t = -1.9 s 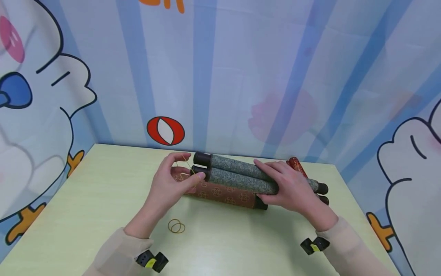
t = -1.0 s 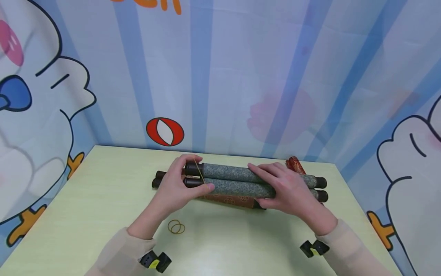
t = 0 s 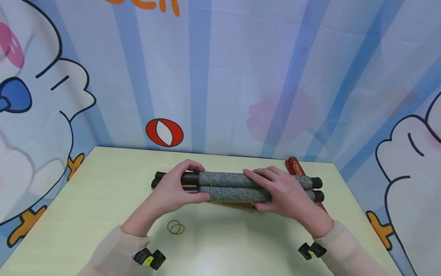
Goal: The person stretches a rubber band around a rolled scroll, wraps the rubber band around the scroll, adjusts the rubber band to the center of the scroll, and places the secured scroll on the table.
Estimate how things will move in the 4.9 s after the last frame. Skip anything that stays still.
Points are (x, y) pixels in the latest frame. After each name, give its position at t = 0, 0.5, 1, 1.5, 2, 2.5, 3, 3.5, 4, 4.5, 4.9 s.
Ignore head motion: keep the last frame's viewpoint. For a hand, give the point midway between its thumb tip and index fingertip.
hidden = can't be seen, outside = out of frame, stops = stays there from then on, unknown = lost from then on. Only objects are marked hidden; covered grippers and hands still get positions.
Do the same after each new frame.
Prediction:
gray-green rolled scroll: (251, 187) (252, 185) (252, 183) (253, 180) (250, 178) (246, 172) (246, 166) stops
yellow rubber band: (210, 185) (208, 182) (206, 178) (208, 172) (208, 170) (211, 167) (211, 161) (211, 160) (214, 158) (214, 161) (211, 157)
left hand: (208, 180) (206, 178) (207, 176) (208, 171) (211, 182) (220, 188) (216, 185) (215, 176) (206, 169) (209, 170) (210, 174)
right hand: (246, 184) (245, 182) (242, 180) (240, 177) (239, 175) (238, 170) (242, 164) stops

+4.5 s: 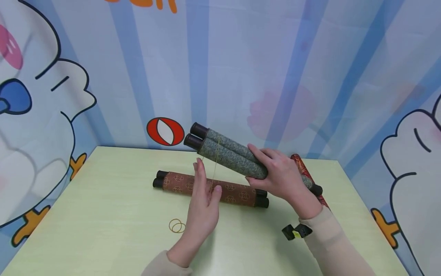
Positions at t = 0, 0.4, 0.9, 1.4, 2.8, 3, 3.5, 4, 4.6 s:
gray-green rolled scroll: (249, 163) (250, 163) (247, 164) (244, 165) (247, 168) (247, 168) (249, 170) (248, 171) (249, 173)
yellow rubber band: (214, 159) (212, 156) (208, 156) (210, 152) (196, 154) (197, 155) (196, 158) (194, 160) (194, 163)
left hand: (210, 169) (210, 173) (205, 168) (204, 158) (197, 156) (197, 156) (195, 158) stops
right hand: (245, 160) (245, 161) (244, 163) (240, 164) (240, 167) (240, 167) (241, 169) stops

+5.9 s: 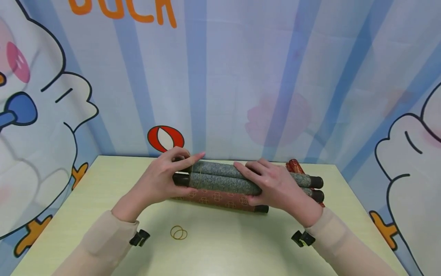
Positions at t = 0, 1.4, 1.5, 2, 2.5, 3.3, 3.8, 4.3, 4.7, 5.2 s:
gray-green rolled scroll: (247, 179) (244, 189) (243, 189) (243, 189) (246, 190) (252, 179) (253, 178) (255, 178) stops
yellow rubber band: (192, 172) (188, 189) (187, 189) (186, 189) (189, 189) (200, 166) (202, 165) (200, 169) (197, 176) (197, 175)
left hand: (202, 170) (195, 173) (195, 172) (192, 168) (190, 167) (189, 178) (200, 169) (201, 164) (200, 174) (205, 175)
right hand: (238, 178) (233, 185) (233, 186) (232, 186) (233, 187) (242, 176) (243, 175) (244, 176) (243, 180) (244, 180)

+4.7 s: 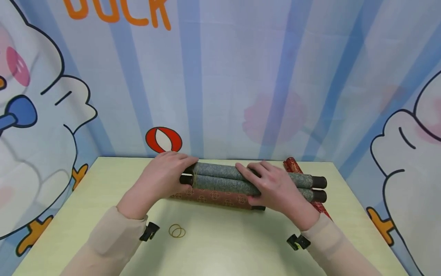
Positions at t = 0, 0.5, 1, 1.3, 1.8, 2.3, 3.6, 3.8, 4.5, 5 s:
gray-green rolled scroll: (251, 179) (253, 179) (245, 180) (249, 178) (249, 178) (248, 178) (249, 187) stops
yellow rubber band: (194, 175) (194, 174) (189, 172) (194, 170) (194, 169) (192, 170) (193, 184) stops
left hand: (197, 173) (202, 173) (205, 171) (194, 166) (193, 169) (191, 167) (191, 177) (189, 180) (194, 178) (198, 171)
right hand: (239, 178) (240, 178) (236, 178) (240, 177) (239, 177) (238, 177) (236, 184) stops

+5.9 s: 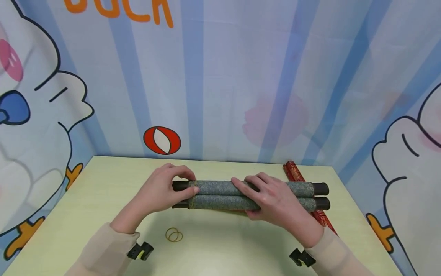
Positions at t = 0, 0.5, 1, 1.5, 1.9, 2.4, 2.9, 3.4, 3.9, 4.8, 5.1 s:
gray-green rolled scroll: (250, 195) (246, 197) (250, 195) (248, 189) (248, 188) (251, 186) (249, 187) (246, 184) (243, 188) (244, 187) (246, 188)
yellow rubber band: (194, 195) (190, 198) (192, 192) (192, 183) (196, 183) (199, 178) (195, 181) hidden hidden (194, 179) (195, 181)
left hand: (197, 183) (193, 189) (195, 190) (202, 184) (208, 181) (197, 175) (199, 179) (195, 167) (202, 184) (192, 173) (195, 178)
right hand: (237, 191) (235, 193) (235, 190) (238, 186) (240, 184) (241, 183) (239, 184) (235, 182) (230, 185) (234, 184) (236, 185)

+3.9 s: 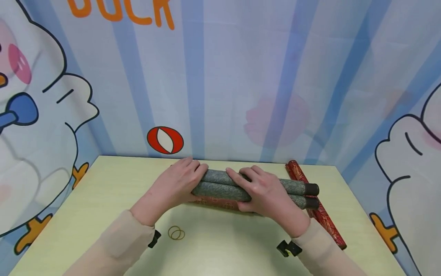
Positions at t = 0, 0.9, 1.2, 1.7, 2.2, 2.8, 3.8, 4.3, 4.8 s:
gray-green rolled scroll: (243, 187) (245, 185) (247, 187) (246, 188) (244, 190) (239, 192) (246, 180) stops
yellow rubber band: hidden (195, 178) (196, 180) (193, 181) hidden hidden (198, 169) (197, 163) (197, 163)
left hand: (203, 183) (193, 172) (196, 177) (198, 179) (196, 184) (202, 187) (191, 176) stops
right hand: (231, 184) (235, 183) (236, 184) (235, 184) (230, 187) (227, 187) (236, 178) stops

